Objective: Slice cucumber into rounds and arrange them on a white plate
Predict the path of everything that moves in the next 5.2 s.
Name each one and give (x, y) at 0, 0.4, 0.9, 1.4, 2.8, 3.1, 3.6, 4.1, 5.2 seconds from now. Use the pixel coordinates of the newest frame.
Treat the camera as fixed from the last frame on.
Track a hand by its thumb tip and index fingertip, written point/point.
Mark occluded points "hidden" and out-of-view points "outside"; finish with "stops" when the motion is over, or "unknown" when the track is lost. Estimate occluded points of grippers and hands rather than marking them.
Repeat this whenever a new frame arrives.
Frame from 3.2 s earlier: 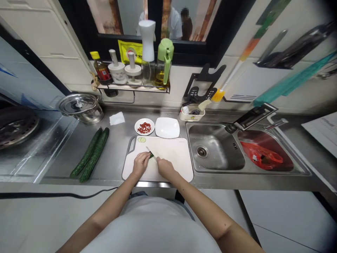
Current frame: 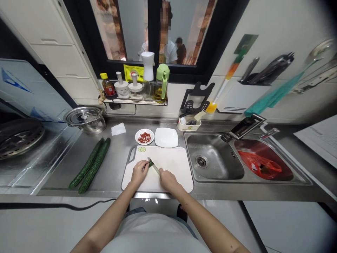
kitchen knife with black handle: (157, 170) (162, 166) (170, 165) (171, 169) (172, 168) (172, 167) (174, 162) (166, 164) (156, 167)
round cucumber slice: hidden hidden (158, 159) (159, 163) (146, 149) stops
left hand: (148, 164)/(150, 163) (146, 163)/(148, 162) (153, 158)/(153, 154) (157, 162)/(158, 161) (145, 151)/(147, 150) (145, 150)/(146, 150) (143, 163)/(144, 162) (148, 165)/(149, 162) (149, 166)/(151, 164)
right hand: (163, 175)/(160, 173) (170, 173)/(167, 171) (174, 168)/(170, 163) (176, 172)/(172, 167) (180, 173)/(176, 167) (179, 173)/(175, 168) (178, 168)/(177, 169) (170, 169)/(169, 171) (161, 172)/(160, 171)

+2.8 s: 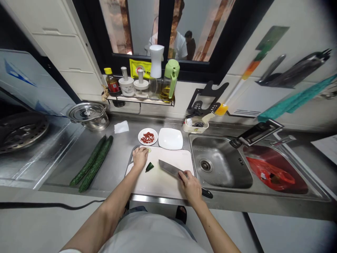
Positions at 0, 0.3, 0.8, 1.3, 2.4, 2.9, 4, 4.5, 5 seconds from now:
kitchen knife with black handle: (175, 172) (175, 171) (178, 166) (169, 168) (159, 171) (160, 174) (159, 172) (154, 165) (154, 165)
left hand: (148, 152)/(149, 151) (147, 151)/(149, 150) (145, 165)/(146, 163) (151, 167)/(152, 164) stops
right hand: (183, 178)/(179, 172) (182, 178)/(179, 172) (182, 173)/(181, 174) (173, 174)/(172, 176) (164, 176)/(163, 174) (168, 182)/(163, 177) (167, 180)/(163, 176) (163, 174)/(158, 170) (162, 173)/(158, 170)

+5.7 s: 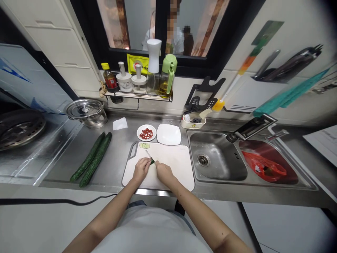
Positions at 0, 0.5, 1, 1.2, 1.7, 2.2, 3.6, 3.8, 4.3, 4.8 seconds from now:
kitchen knife with black handle: (153, 160) (155, 162) (154, 161) (153, 160) (156, 164) (153, 161) (153, 159) (153, 160) (158, 167) (161, 171)
right hand: (160, 167)/(156, 164) (162, 170)/(158, 167) (161, 169)/(157, 166) (160, 168)/(157, 165) (164, 172)/(160, 170) (160, 167)/(157, 165) (159, 166)/(156, 164) (160, 167)/(157, 164) (165, 175)/(161, 171) (169, 180)/(165, 175)

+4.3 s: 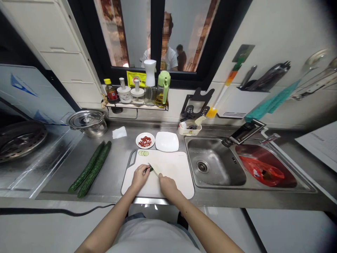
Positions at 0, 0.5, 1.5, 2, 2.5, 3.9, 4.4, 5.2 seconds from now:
kitchen knife with black handle: (156, 174) (160, 177) (170, 172) (170, 174) (170, 175) (171, 172) (171, 169) (165, 167)
round cucumber slice: hidden hidden (164, 168) (162, 170) (155, 162) (148, 154) stops
left hand: (149, 169)/(151, 167) (148, 168)/(150, 167) (153, 161)/(154, 159) (162, 169)/(163, 167) (153, 161)/(153, 161) (147, 155)/(148, 153) (145, 165)/(147, 165) (149, 169)/(150, 167)
right hand: (164, 182)/(160, 178) (168, 187)/(164, 182) (178, 177)/(174, 170) (177, 177)/(171, 170) (178, 180)/(173, 173) (180, 176)/(175, 171) (179, 174)/(174, 169) (167, 171)/(165, 173)

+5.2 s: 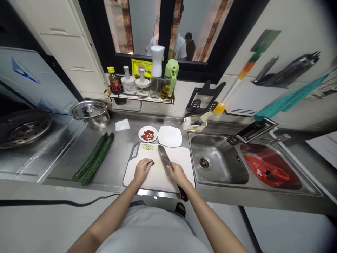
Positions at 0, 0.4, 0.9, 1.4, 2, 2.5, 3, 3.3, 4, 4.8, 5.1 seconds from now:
kitchen knife with black handle: (167, 162) (160, 163) (158, 164) (158, 165) (157, 165) (159, 168) (156, 163) (157, 165) (154, 161) stops
right hand: (169, 166)/(167, 167) (163, 168)/(162, 166) (163, 170)/(161, 168) (163, 171)/(161, 168) (163, 171)/(160, 168) (167, 176)/(162, 172) (163, 170)/(158, 167) stops

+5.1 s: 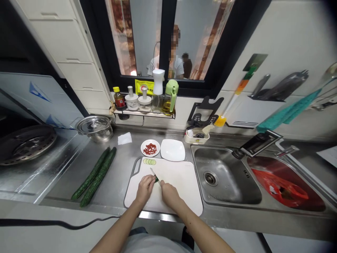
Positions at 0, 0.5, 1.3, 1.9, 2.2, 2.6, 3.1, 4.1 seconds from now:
kitchen knife with black handle: (157, 179) (157, 177) (156, 176) (157, 178) (154, 174) (158, 180) (163, 189) (170, 182)
cucumber end piece: (155, 179) (156, 180) (155, 180) (155, 180) (154, 180) (154, 180) (155, 180) (151, 185)
left hand: (154, 180)/(156, 179) (154, 180)/(157, 179) (153, 180)/(156, 179) (154, 180)/(156, 179) (153, 180)/(156, 180) (153, 180)/(156, 178) (153, 180)/(155, 178) (153, 170)/(154, 167)
right hand: (166, 189)/(161, 185) (166, 188)/(161, 184) (163, 184)/(159, 181) (165, 187)/(161, 184) (160, 181)/(157, 179) (166, 189)/(162, 185) (172, 199)/(166, 194) (179, 186)/(174, 178)

